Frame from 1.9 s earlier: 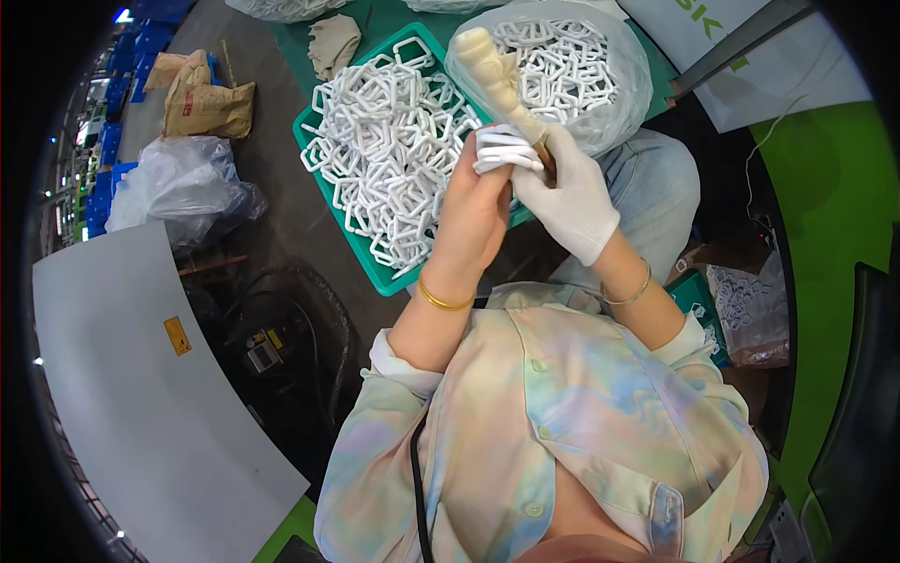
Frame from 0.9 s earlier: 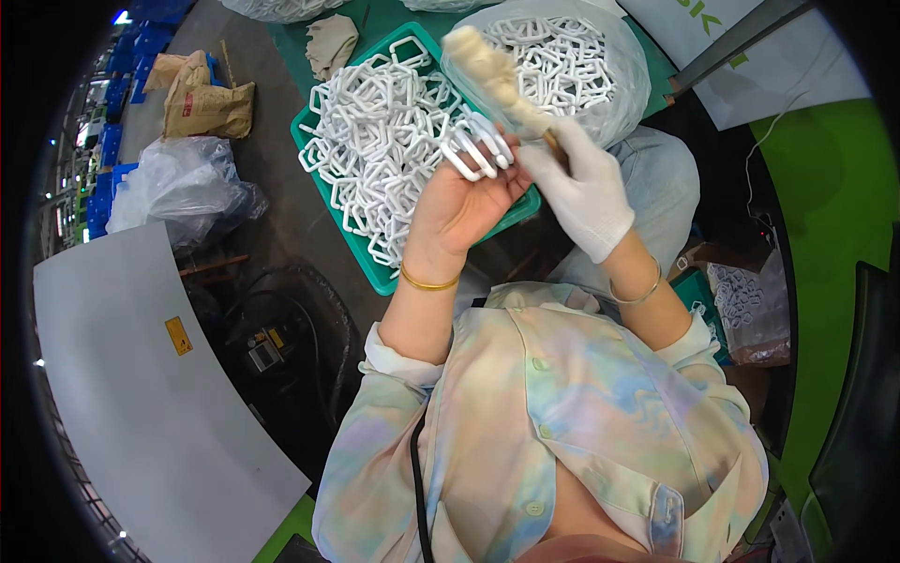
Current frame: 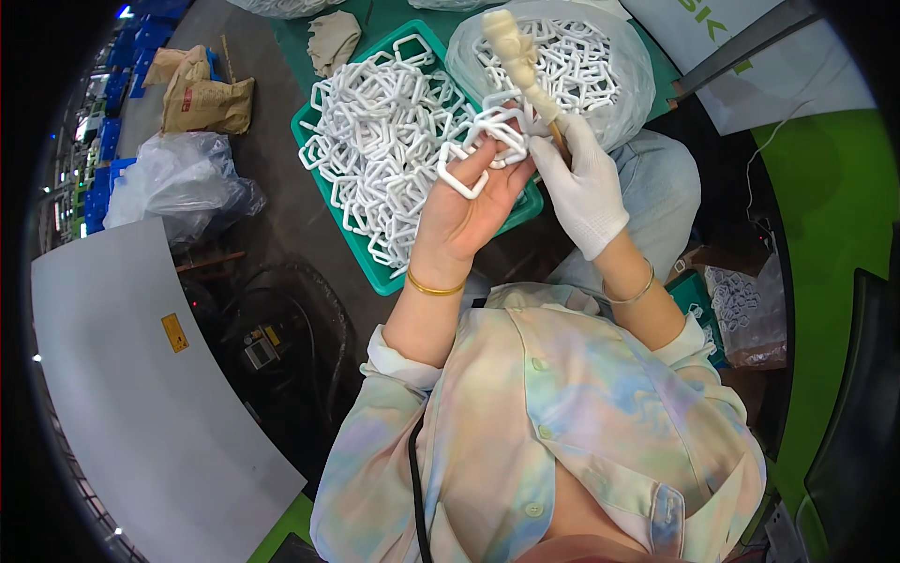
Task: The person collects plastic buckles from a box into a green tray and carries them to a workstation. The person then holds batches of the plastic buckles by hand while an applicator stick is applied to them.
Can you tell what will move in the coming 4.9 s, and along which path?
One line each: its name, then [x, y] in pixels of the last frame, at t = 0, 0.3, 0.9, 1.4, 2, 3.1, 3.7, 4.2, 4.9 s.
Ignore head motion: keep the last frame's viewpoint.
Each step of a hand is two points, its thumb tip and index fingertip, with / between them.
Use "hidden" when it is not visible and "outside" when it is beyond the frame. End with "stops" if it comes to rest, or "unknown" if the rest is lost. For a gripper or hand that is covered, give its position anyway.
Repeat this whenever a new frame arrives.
cloth-wrapped applicator stick: [529, 82] [494, 114] [629, 77] [652, 93] [624, 91] [614, 95] [499, 130] [519, 93] [496, 137]
bunch of white plastic buckles: [487, 144] [476, 145] [526, 53] hidden hidden hidden hidden hidden hidden
bunch of white plastic buckles: hidden hidden hidden hidden [476, 156] [477, 131] [453, 132] [489, 135] [469, 142]
left hand: [483, 138]/[502, 112] [469, 132]/[501, 105] [531, 59]/[517, 17] [468, 151]/[461, 124] [464, 155]/[468, 142] [464, 128]/[460, 106] [448, 134]/[451, 116] [485, 136]/[494, 112] [485, 129]/[494, 120]
right hand: [534, 146]/[543, 127] [523, 165]/[518, 159] [644, 125]/[630, 127] [660, 136]/[647, 138] [639, 138]/[627, 140] [630, 140]/[619, 140] [541, 175]/[533, 170] [518, 167]/[525, 145] [542, 174]/[538, 164]

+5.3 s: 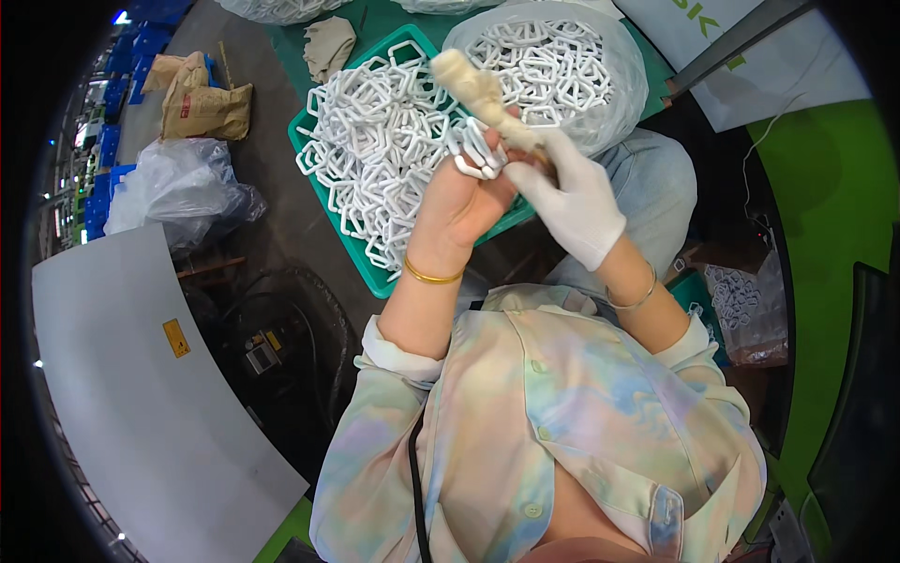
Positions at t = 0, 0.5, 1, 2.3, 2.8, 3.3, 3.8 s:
cloth-wrapped applicator stick: [498, 114] [484, 112] [521, 125] [649, 75] [681, 23] [687, 45] [677, 54]
left hand: [483, 130]/[508, 112] [488, 133]/[510, 116] [471, 126]/[488, 101] [563, 101]/[552, 58] [532, 67]/[512, 41] [553, 80]/[541, 53] [558, 18]/[546, 7]
right hand: [522, 162]/[528, 145] [507, 164]/[529, 142] [556, 165]/[553, 165] [623, 101]/[642, 99] [650, 50]/[653, 57] [658, 70]/[662, 77] [648, 87]/[659, 81]

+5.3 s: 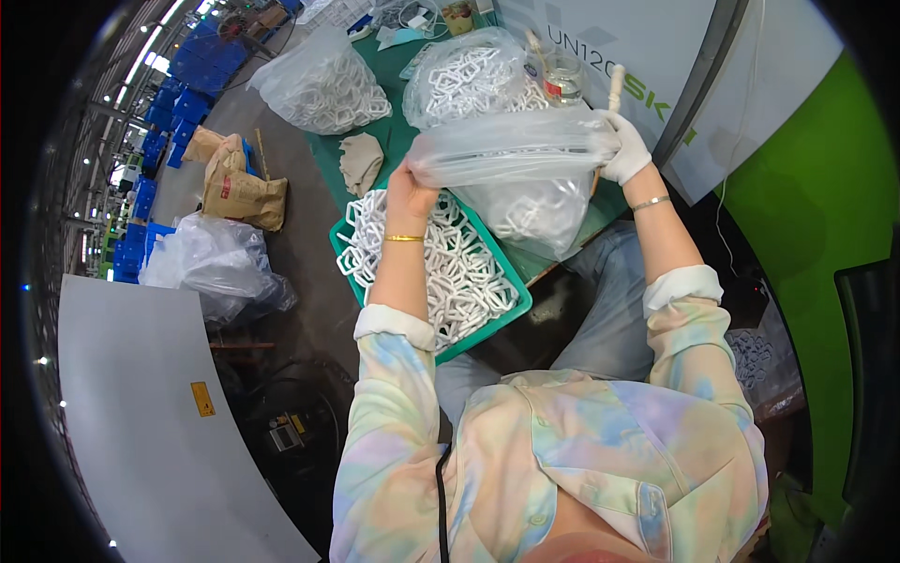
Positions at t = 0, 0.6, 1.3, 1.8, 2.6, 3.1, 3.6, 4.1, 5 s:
cloth-wrapped applicator stick: [616, 93] [540, 107] [579, 115] [578, 115] [544, 163] [545, 147] [623, 161] [606, 207] [589, 208]
clear plastic bag of buckles: [516, 177] [539, 185] [551, 185] [546, 178] stops
left hand: [406, 150]/[418, 139] [533, 181]/[528, 179] [527, 221]/[525, 178] [522, 166]/[500, 150] [535, 207]/[522, 210] [527, 219]/[519, 213] [475, 215]/[473, 207] [383, 226]/[354, 210] [465, 260]/[449, 224]
right hand: [597, 109]/[589, 114] [549, 135]/[547, 139] [582, 146]/[578, 147] [575, 136]/[576, 137] [562, 185]/[554, 190] [560, 174]/[557, 169] [617, 198]/[604, 197] [600, 238]/[587, 244] [585, 240]/[573, 246]

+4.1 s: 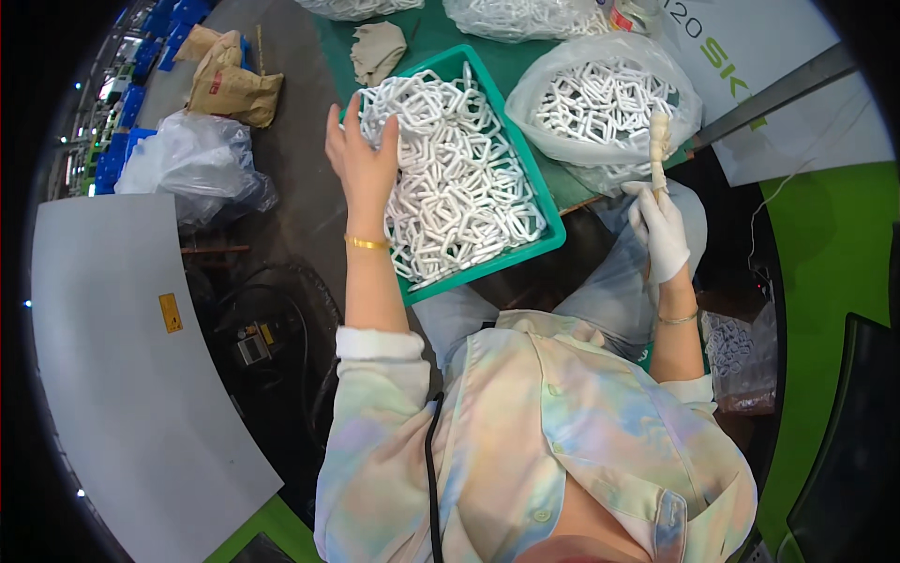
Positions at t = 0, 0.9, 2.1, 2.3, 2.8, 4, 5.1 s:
cloth-wrapped applicator stick: [658, 158] [641, 152] [637, 161] [635, 158] [626, 157] [591, 162] [547, 137]
bunch of white plastic buckles: hidden hidden [459, 121] [479, 141] [488, 156] [454, 153] [532, 176]
left hand: [394, 121]/[361, 99] [491, 176]/[482, 131] [460, 130]/[456, 120] [478, 142]/[468, 126] [485, 157]/[480, 136] [450, 159]/[449, 142] [527, 175]/[523, 146]
right hand: [645, 188]/[627, 190] [629, 186]/[612, 187] [627, 191]/[608, 192] [625, 192]/[607, 192] [617, 191]/[600, 191] [592, 201]/[580, 203] [538, 201]/[549, 182]

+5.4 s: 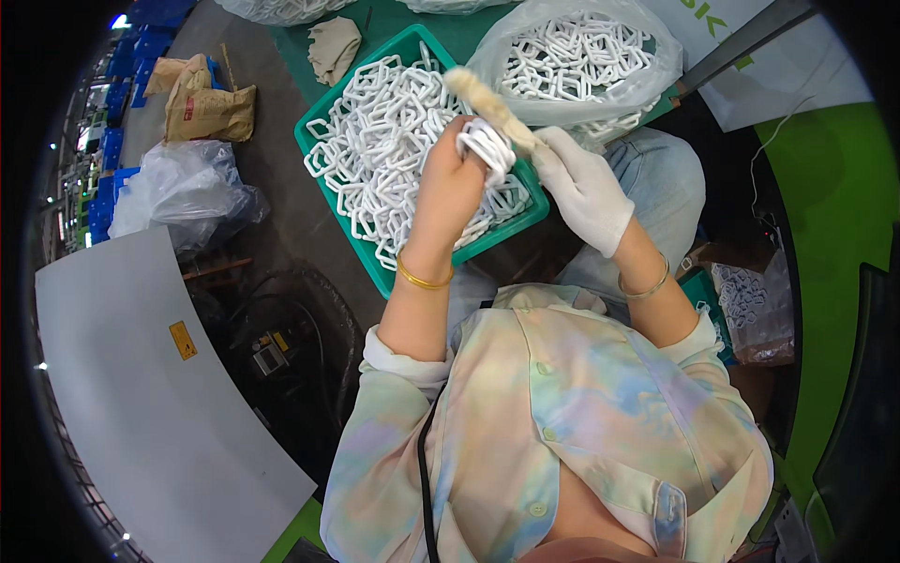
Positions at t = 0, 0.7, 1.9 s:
left hand: [484, 146]/[493, 134] [494, 131]/[525, 122] [485, 133]/[508, 105]
right hand: [528, 162]/[530, 156] [510, 175]/[518, 155] [530, 179]/[543, 159]

